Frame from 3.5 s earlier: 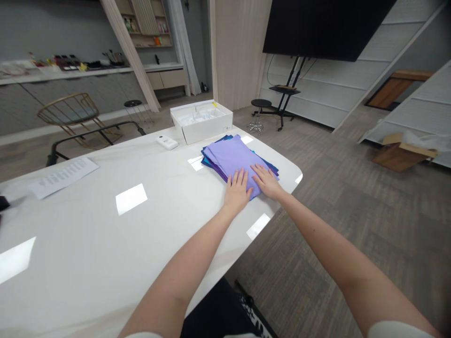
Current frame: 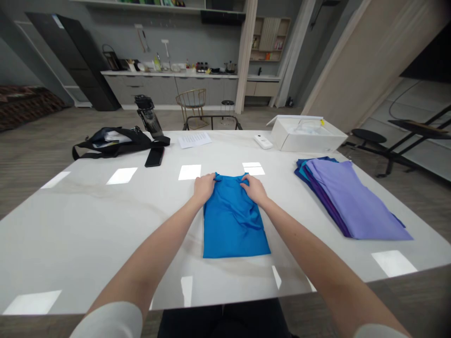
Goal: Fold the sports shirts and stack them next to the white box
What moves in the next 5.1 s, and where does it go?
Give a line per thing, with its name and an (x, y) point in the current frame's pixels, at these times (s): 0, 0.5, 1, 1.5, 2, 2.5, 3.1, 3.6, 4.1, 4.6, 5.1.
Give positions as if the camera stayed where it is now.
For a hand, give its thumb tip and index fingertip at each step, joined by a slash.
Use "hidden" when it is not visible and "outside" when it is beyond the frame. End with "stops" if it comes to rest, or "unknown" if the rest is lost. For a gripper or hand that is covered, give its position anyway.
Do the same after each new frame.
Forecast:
bright blue sports T-shirt: (234, 216) (224, 193) (224, 202) (229, 192) (227, 190) (219, 192) (222, 196) (222, 195) (222, 185) (222, 178) (222, 182)
left hand: (214, 180)/(216, 180) (209, 197)/(205, 201) (207, 179)/(207, 176) (221, 157)/(219, 156) (200, 170)/(201, 173) (168, 171)/(168, 174) (209, 175)/(206, 175) (195, 165)/(193, 167) (199, 145)/(199, 145) (217, 175)/(212, 170) (201, 191)/(200, 189)
right hand: (243, 183)/(242, 180) (244, 197)/(246, 198) (233, 187)/(235, 188) (248, 152)/(247, 149) (240, 171)/(240, 171) (234, 174)/(237, 176) (234, 168)/(240, 173) (271, 169)/(271, 167) (248, 147)/(249, 147) (230, 171)/(232, 168) (247, 191)/(251, 192)

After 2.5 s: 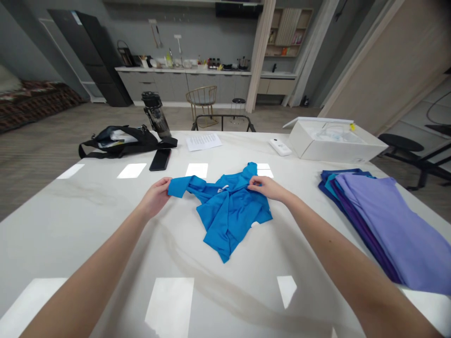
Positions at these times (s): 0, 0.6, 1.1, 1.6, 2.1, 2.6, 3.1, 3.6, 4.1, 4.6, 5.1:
bright blue sports T-shirt: (230, 207) (232, 210) (232, 208) (233, 199) (233, 190) (234, 194) (233, 227) (231, 227) (238, 229) (237, 230) (237, 232)
left hand: (173, 181)/(173, 184) (218, 184)/(215, 184) (203, 172)/(200, 174) (209, 150)/(209, 149) (228, 187)/(222, 179) (209, 209)/(209, 205) (179, 311)/(182, 300) (156, 316)/(162, 299) outside/(148, 321) (217, 234)/(221, 224) (202, 177)/(203, 170)
right hand: (247, 187)/(250, 189) (248, 179)/(254, 186) (293, 182)/(291, 179) (264, 154)/(265, 154) (243, 182)/(245, 178) (264, 210)/(268, 212) (312, 321)/(311, 316) (297, 314)/(302, 318) (353, 324)/(355, 322) (260, 228)/(258, 224) (264, 176)/(264, 174)

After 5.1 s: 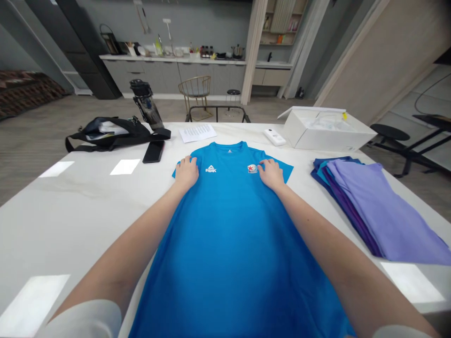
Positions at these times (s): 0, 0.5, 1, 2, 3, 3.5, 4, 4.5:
bright blue sports T-shirt: (233, 221) (230, 215) (232, 214) (231, 212) (229, 208) (228, 205) (231, 207) (234, 207)
left hand: (197, 167)/(198, 160) (181, 167)/(179, 167) unknown
right hand: (258, 165)/(259, 164) (263, 158)/(263, 156) (263, 161)/(265, 156) (260, 160)/(263, 155) (242, 145)/(243, 142) (251, 138)/(251, 139) (285, 154)/(286, 156) (290, 150)/(290, 151)

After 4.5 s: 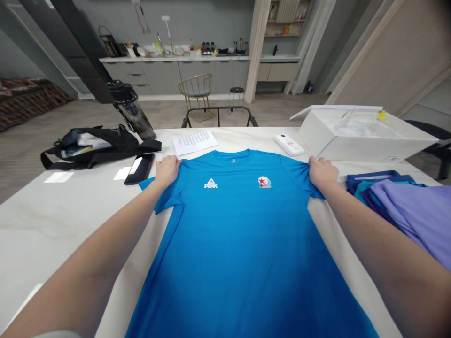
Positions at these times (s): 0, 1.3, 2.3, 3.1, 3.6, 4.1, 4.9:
bright blue sports T-shirt: (240, 233) (242, 243) (241, 254) (241, 242) stops
left hand: (180, 161)/(177, 163) outside outside (235, 225)/(230, 203) (223, 181)/(215, 170) (196, 174)/(181, 163) (219, 168)/(214, 162)
right hand: (312, 163)/(310, 163) outside/(311, 311) outside (250, 224)/(251, 204) (255, 178)/(259, 170) (295, 168)/(304, 160) (250, 166)/(256, 158)

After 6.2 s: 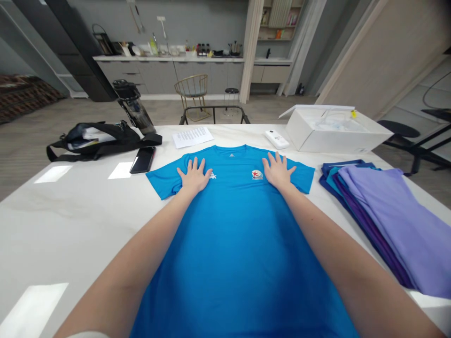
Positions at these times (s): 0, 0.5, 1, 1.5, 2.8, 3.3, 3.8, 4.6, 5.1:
bright blue sports T-shirt: (235, 223) (235, 223) (235, 223) (232, 229) (235, 228) (241, 225) (238, 226) (234, 232) (235, 236)
left hand: (210, 168)/(204, 159) (235, 218)/(233, 201) (317, 312)/(313, 291) outside (159, 192)/(160, 190) (149, 168)/(154, 168) (161, 190)/(166, 186) (169, 218)/(177, 213) (155, 254)/(163, 239)
right hand: (265, 158)/(269, 152) (269, 200)/(270, 191) (303, 236)/(296, 226) outside (208, 200)/(209, 201) (180, 188)/(185, 184) (174, 197)/(178, 191) (176, 224)/(174, 215) (192, 249)/(194, 230)

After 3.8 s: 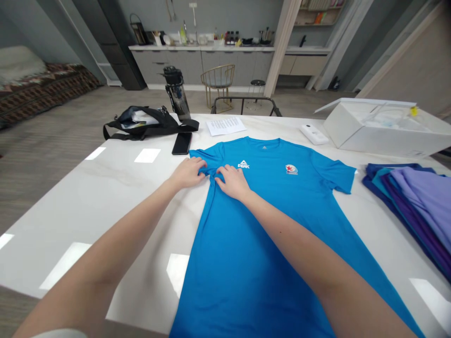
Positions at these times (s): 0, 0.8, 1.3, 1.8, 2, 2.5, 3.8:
bright blue sports T-shirt: (266, 216) (266, 221) (271, 224) (274, 229) (275, 231) (274, 227) (274, 227)
left hand: (202, 172)/(205, 169) (211, 196)/(216, 193) (203, 224)/(208, 213) (193, 254)/(186, 258) (188, 260)/(183, 260) (246, 257)/(243, 229) (261, 226)/(261, 208)
right hand: (215, 179)/(217, 175) (220, 202)/(216, 195) (235, 225)/(235, 210) (199, 251)/(197, 236) (205, 255)/(204, 235) (308, 226)/(305, 208) (327, 231)/(319, 217)

